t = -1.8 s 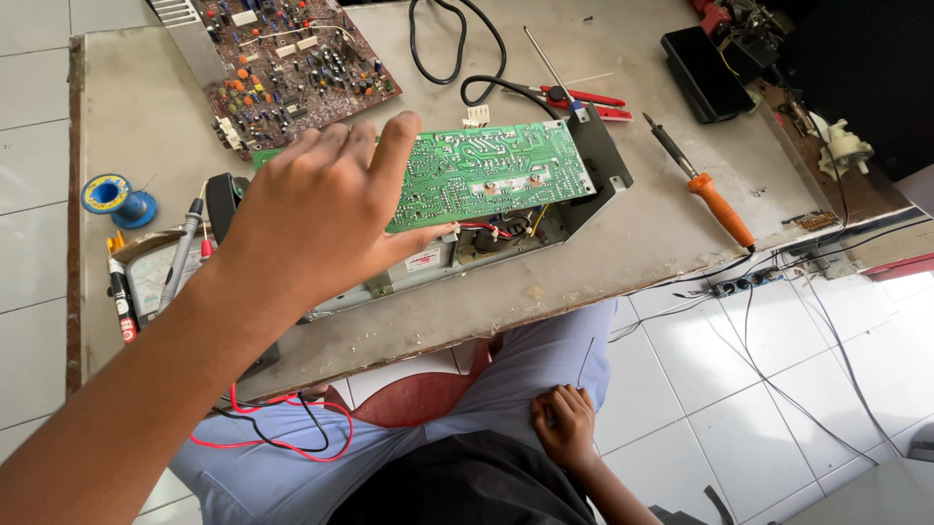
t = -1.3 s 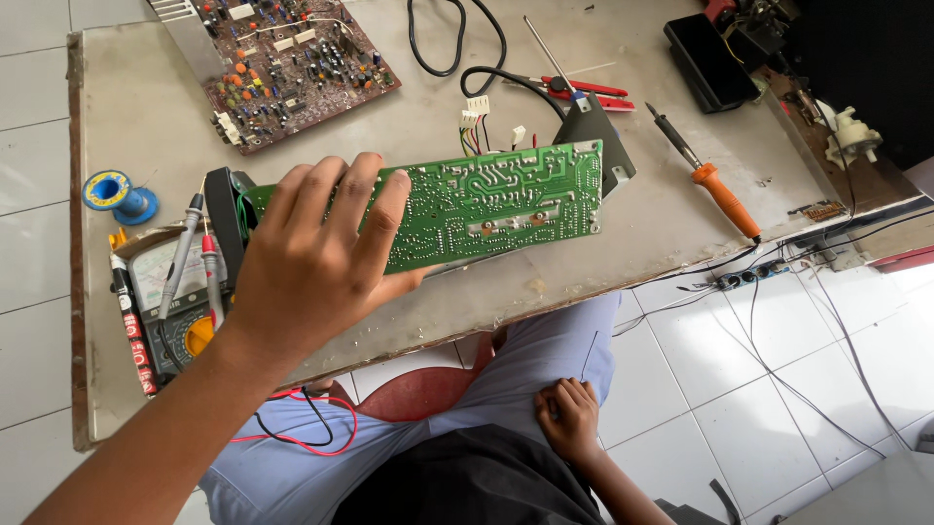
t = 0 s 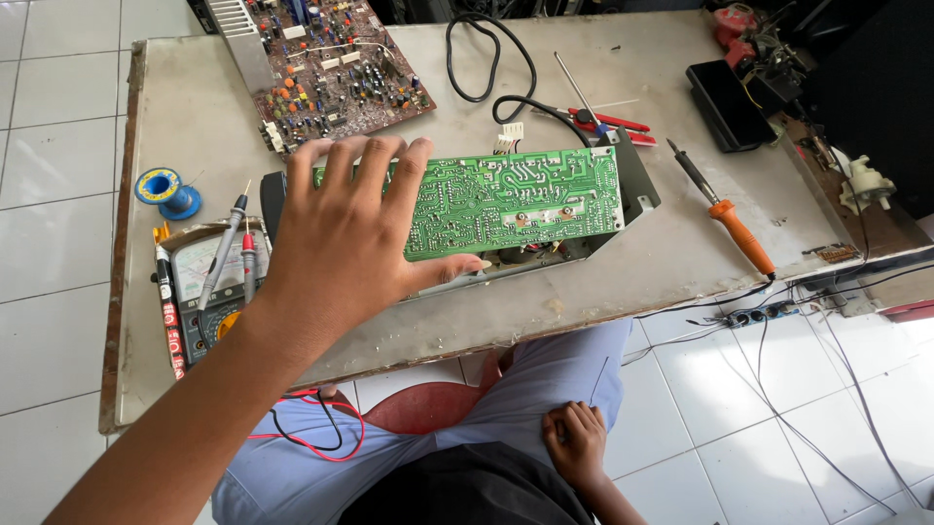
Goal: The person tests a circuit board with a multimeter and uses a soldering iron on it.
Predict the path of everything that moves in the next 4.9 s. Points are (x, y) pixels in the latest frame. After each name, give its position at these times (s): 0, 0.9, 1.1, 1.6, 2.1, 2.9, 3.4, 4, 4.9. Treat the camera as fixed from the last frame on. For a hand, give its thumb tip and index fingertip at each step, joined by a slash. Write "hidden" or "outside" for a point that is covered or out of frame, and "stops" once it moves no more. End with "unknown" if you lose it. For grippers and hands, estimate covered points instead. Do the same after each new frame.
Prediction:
gray test probe with black tip: (222, 252) (222, 252) (222, 252) (222, 252) (175, 245) (493, 423) (471, 445) (394, 413) (423, 356)
gray test probe with red tip: (250, 271) (250, 271) (250, 271) (250, 271) (193, 256) (514, 442) (498, 470) (578, 417) (567, 370)
left hand: (487, 267)/(415, 145) (465, 289)/(405, 157) (430, 274)/(384, 162) (220, 289)/(186, 303) (215, 289)/(200, 311) (483, 483)/(471, 499) (473, 438)/(486, 419) (410, 361)/(419, 333) (418, 314)/(430, 292)
right hand: (549, 415)/(552, 428) (550, 413)/(553, 427) (548, 412)/(554, 426) (550, 412)/(552, 425) (540, 425)/(546, 435) (488, 434)/(509, 408) (478, 485)/(470, 477) (565, 413)/(571, 397) (545, 354)/(568, 347)

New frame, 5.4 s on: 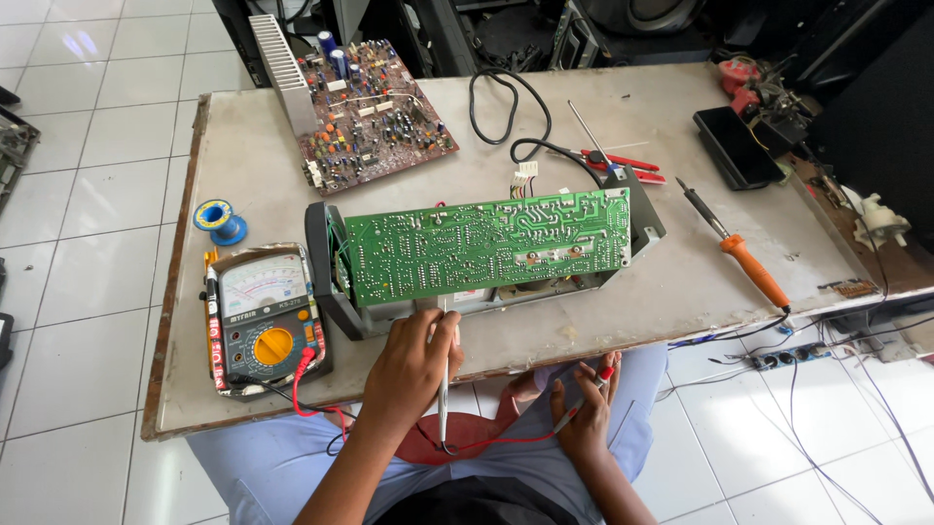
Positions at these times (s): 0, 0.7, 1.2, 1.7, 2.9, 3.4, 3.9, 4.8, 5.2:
gray test probe with black tip: (444, 379) (443, 382) (443, 381) (443, 379) (412, 383) (321, 476) (253, 390) (313, 372) (311, 375)
left hand: (439, 338)/(452, 319) (441, 340)/(452, 321) (442, 337)/(452, 322) (445, 333)/(452, 316) (454, 314)/(445, 304) (311, 414)/(341, 367) (260, 336)/(235, 352) (283, 331)/(253, 367) (258, 364)/(255, 375)

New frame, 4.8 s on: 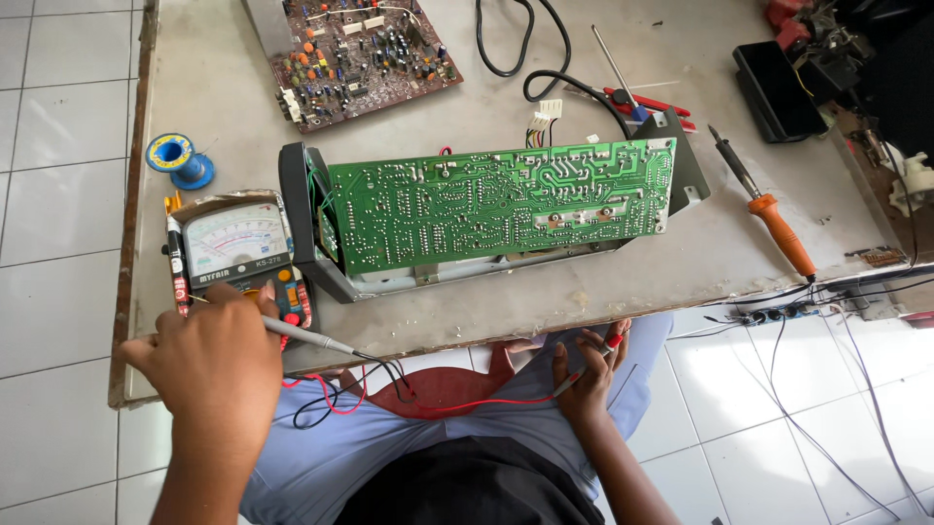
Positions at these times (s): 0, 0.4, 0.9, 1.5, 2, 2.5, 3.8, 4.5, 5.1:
green circuit board: (504, 203) (504, 203) (504, 203) (504, 203) (504, 203) (504, 203) (498, 134) stops
metal chassis with dark front panel: (493, 265) (493, 265) (493, 265) (493, 265) (493, 265) (487, 251) (491, 206) stops
analog multimeter: (238, 271) (240, 270) (240, 270) (242, 272) (239, 291) (242, 273) (242, 273) (241, 291) (321, 292)
gray test probe with black tip: (296, 332) (294, 335) (264, 349) (214, 374) (222, 418) (286, 395) (259, 271) (170, 390) (278, 398)
gray test probe with red tip: (587, 366) (587, 368) (589, 365) (600, 397) (499, 360) (722, 211) (693, 172) (318, 378) (403, 383)
orange desoldering pump: (172, 207) (172, 207) (172, 207) (172, 207) (172, 207) (124, 254) (198, 242) stops
left hand: (261, 287)/(228, 327) (234, 322)/(231, 335) (266, 302)/(235, 295) (202, 324)/(214, 312) (200, 368)/(199, 349) (237, 304)/(175, 214) (194, 157)/(235, 171) (143, 318)/(158, 319) (257, 336)/(259, 319)
right hand: (564, 348)/(578, 351) (565, 348)/(581, 349) (566, 347)/(580, 349) (575, 372)/(597, 390) (455, 337)/(500, 352) (713, 185)/(726, 196) (705, 144)/(686, 165) (275, 372)/(311, 365) (367, 375)/(396, 375)

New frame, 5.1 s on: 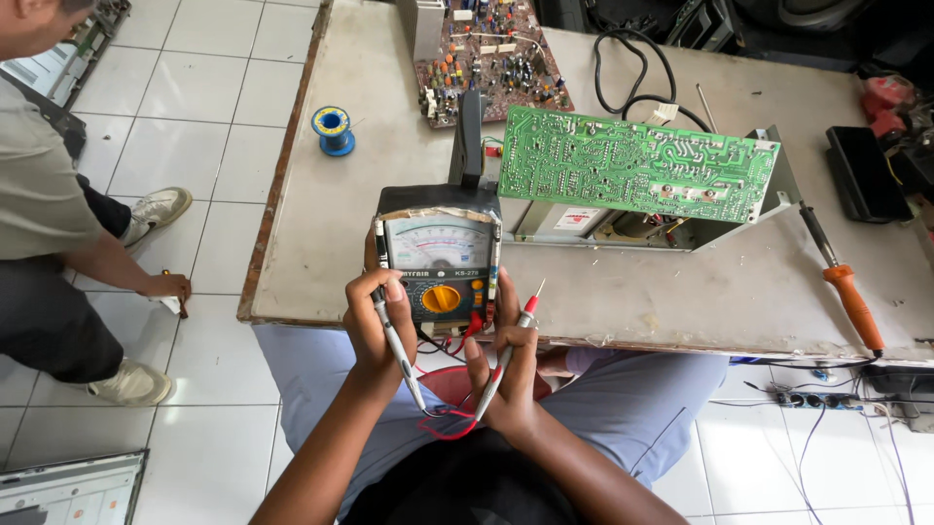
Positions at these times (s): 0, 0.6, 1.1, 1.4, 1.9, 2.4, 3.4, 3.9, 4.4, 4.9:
gray test probe with black tip: (397, 347) (380, 358) (365, 394) (383, 377) (368, 378) (355, 375) (341, 355) (384, 401) (591, 338) (598, 306)
gray test probe with red tip: (505, 359) (512, 345) (514, 346) (519, 348) (532, 341) (618, 325) (444, 318) (592, 341) (667, 315) (665, 313)
left hand: (395, 290)/(392, 278) (385, 290)/(372, 251) (387, 342)/(360, 341) (416, 337)/(372, 335) (385, 332)/(359, 325) (378, 324)/(359, 319) (342, 297)/(339, 284) (388, 353)/(369, 339) (609, 295)/(590, 281) (624, 274)/(588, 250)
right hand: (476, 344)/(499, 351) (481, 321)/(501, 333) (474, 341)/(507, 336) (479, 340)/(512, 337) (492, 334)/(524, 334) (609, 323)/(617, 309) (443, 329)/(446, 335) (582, 369)/(611, 332) (664, 292)/(674, 284) (671, 299)/(667, 281)

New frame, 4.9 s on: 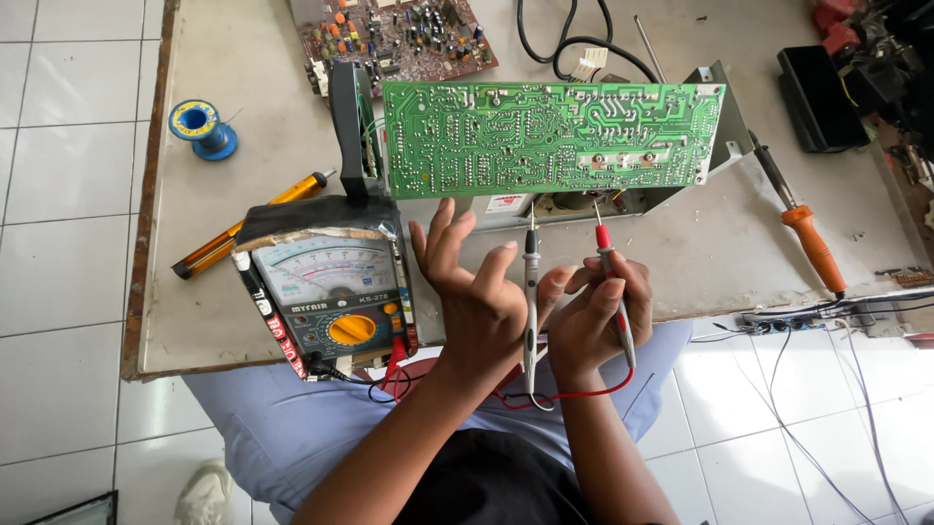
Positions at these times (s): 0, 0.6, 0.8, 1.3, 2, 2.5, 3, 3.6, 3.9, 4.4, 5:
gray test probe with black tip: (531, 314) (513, 297) (504, 298) (502, 294) (498, 296) stops
gray test probe with red tip: (616, 296) (612, 297) (614, 296) (612, 296) (611, 297) (611, 299) (625, 305) (681, 238) (676, 240) (679, 253) (689, 247)
left hand: (558, 270)/(511, 249) (542, 273)/(527, 257) (527, 281)/(497, 242) (525, 270)/(507, 235) (516, 267)/(498, 236) (514, 266)/(497, 238) (516, 269)/(498, 242) (516, 270)/(498, 239) (516, 272)/(495, 238) stops
right hand: (620, 282)/(616, 258) (610, 283)/(610, 260) (602, 283)/(611, 261) (609, 285)/(611, 260) (608, 285)/(610, 260) (608, 288)/(608, 263) (598, 284)/(617, 260) (667, 226)/(642, 203) (660, 227)/(633, 205) (659, 228)/(632, 216) (675, 225)/(648, 211)

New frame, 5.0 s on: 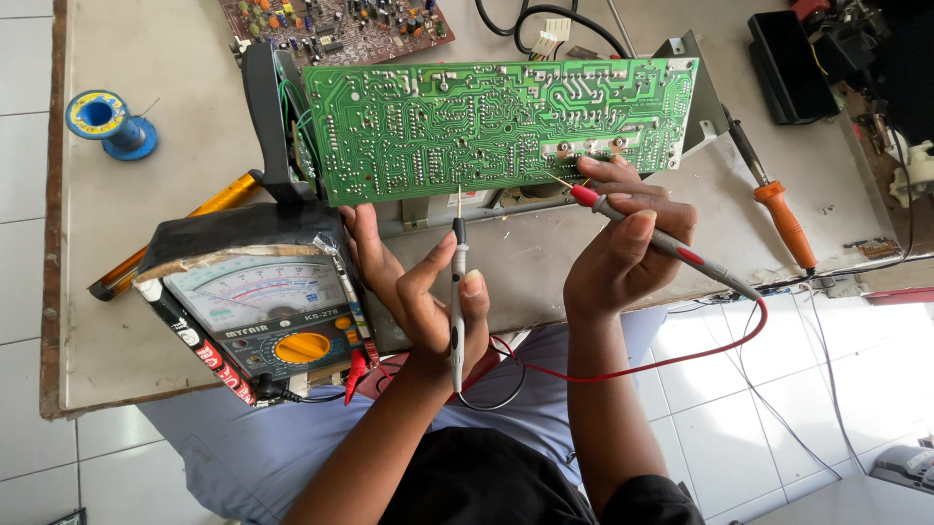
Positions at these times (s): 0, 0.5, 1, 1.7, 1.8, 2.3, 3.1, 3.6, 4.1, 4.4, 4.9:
gray test probe with red tip: (665, 242) (646, 237) (643, 235) (644, 238) (641, 236) (639, 237) (637, 236) (713, 254) (658, 285) (639, 283) (624, 282)
right hand: (650, 220)/(621, 202) (626, 214)/(599, 200) (619, 213)/(594, 196) (623, 213)/(598, 199) (622, 212)/(598, 200) (619, 212)/(601, 204) (618, 215)/(599, 205) (721, 241)/(686, 227) (636, 257)/(648, 248) (616, 257)/(630, 241) (602, 256)/(610, 238)

